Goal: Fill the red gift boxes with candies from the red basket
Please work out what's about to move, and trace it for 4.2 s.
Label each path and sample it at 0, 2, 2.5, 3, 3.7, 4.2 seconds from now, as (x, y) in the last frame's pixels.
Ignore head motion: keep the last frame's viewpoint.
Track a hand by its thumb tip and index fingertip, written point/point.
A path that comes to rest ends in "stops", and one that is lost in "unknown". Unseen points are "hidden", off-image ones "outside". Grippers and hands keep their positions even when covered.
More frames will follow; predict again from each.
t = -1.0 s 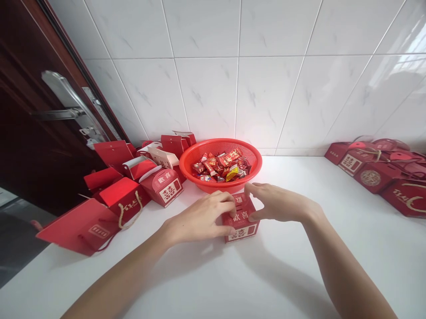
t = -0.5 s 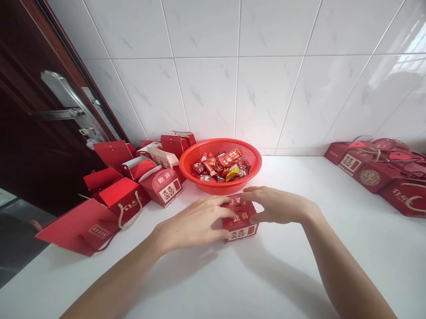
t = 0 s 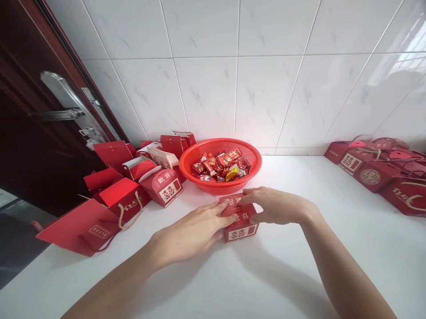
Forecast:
small red gift box with arched ends: (240, 220) (240, 219) (240, 219) (248, 216) (252, 210) hidden
left hand: (220, 234)/(238, 227) (220, 239)/(238, 222) (224, 238)/(241, 224) (242, 224)/(251, 210) (263, 270)/(261, 273) (264, 274)/(260, 276)

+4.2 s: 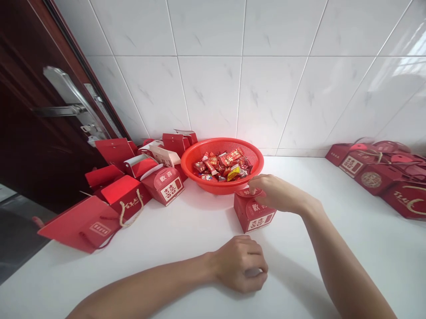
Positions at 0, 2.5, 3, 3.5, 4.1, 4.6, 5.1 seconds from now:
red gift box with dark red cord handles: (83, 226) (83, 226) hidden hidden (248, 221) (245, 225) (243, 226)
left hand: (265, 274)/(261, 276) (122, 183)/(125, 183) unknown

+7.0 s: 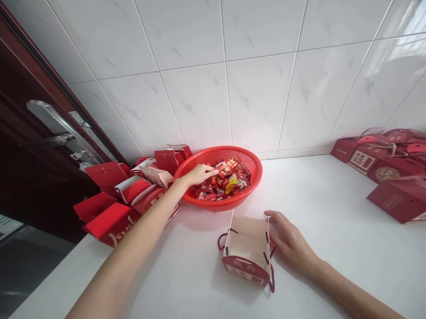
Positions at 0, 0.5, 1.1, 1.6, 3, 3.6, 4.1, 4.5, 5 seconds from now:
slim red wrapped candy: hidden hidden (240, 162) (248, 167) (261, 206) stops
left hand: (221, 171)/(208, 178) (221, 170)/(209, 177) (240, 167)/(241, 181) (246, 171)/(249, 186) (216, 185)/(223, 179) (223, 190)/(229, 172) (229, 186)/(227, 183) (232, 177)/(227, 179) (230, 180)/(229, 175)
right hand: (269, 225)/(263, 217) (269, 225)/(263, 216) (259, 185)/(254, 182) (246, 170)/(247, 176) (259, 201)/(261, 208) stops

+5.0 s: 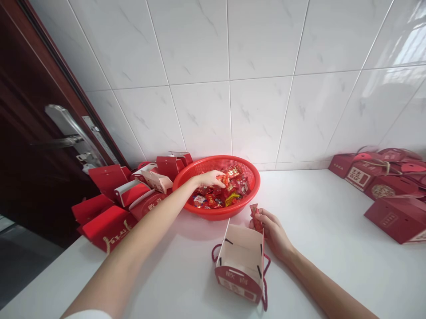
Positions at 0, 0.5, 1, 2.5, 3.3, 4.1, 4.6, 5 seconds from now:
red candy packet: hidden (234, 179) (263, 193) (262, 215) (264, 214) (260, 222) stops
dark red snack packet with gold lettering: hidden hidden hidden hidden (258, 187) (267, 208) stops
small orange-red wrapped candy: hidden hidden hidden hidden hidden hidden (212, 191) (232, 195)
left hand: (228, 190)/(227, 184) (238, 189)/(232, 185) (269, 197)/(268, 195) (212, 178)/(211, 178) (258, 184)/(260, 178) (215, 187)/(213, 187) (212, 202)/(216, 196) (233, 198)/(234, 198)
right hand: (253, 213)/(256, 221) (253, 213)/(255, 221) (263, 205)/(260, 209) (261, 206)/(254, 208) (262, 211)/(256, 207) (261, 208)/(255, 212) stops

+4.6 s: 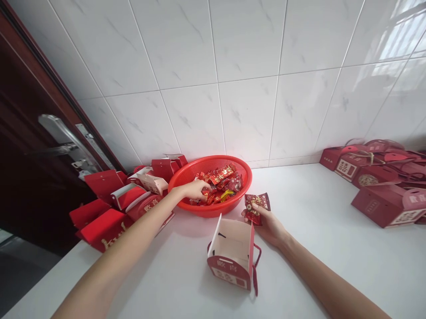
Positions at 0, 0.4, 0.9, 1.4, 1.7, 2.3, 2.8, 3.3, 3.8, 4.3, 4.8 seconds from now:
red candy packet: (251, 217) (251, 217) (257, 216) (223, 198) (225, 215) (229, 257) stops
dark red snack packet with gold lettering: (258, 203) (257, 203) (263, 201) (242, 186) (232, 191) (239, 193) (230, 202) (207, 196) (220, 211) (237, 219) (226, 236)
small orange-red wrapped candy: (207, 191) (223, 192) hidden hidden hidden hidden hidden hidden hidden hidden hidden
left hand: (207, 201)/(211, 195) (223, 194)/(226, 195) (236, 216)/(239, 216) (244, 212)/(235, 197) (233, 213)/(229, 191) (226, 213)/(229, 194) (216, 199)/(220, 200) (192, 187)/(199, 189) (215, 200)/(217, 202) (223, 238)/(220, 248) (218, 274)/(217, 248)
right hand: (251, 203)/(248, 209) (251, 204)/(247, 209) (255, 200)/(252, 205) (230, 189)/(231, 200) (217, 195)/(218, 200) (224, 199)/(234, 208) (221, 222)/(229, 218) (218, 230)/(217, 230) (225, 219)/(222, 208) (241, 222)/(240, 219) (242, 241)/(242, 237)

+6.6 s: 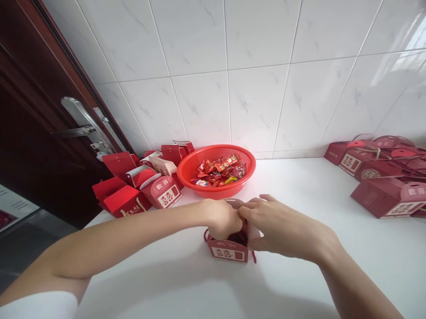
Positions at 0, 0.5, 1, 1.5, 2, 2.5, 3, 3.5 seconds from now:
left hand: (220, 234)/(225, 243) (221, 235)/(225, 241) (213, 233)/(225, 237) (216, 236)/(226, 242) (226, 230)/(238, 201) (244, 240)/(240, 197) (241, 237)/(242, 210) (236, 228)/(242, 209)
right hand: (256, 237)/(260, 238) (258, 235)/(255, 236) (254, 235)/(256, 241) (246, 238)/(248, 237) (242, 232)/(236, 214) (244, 245)/(244, 235) (246, 250)/(241, 236) (239, 242)/(247, 242)

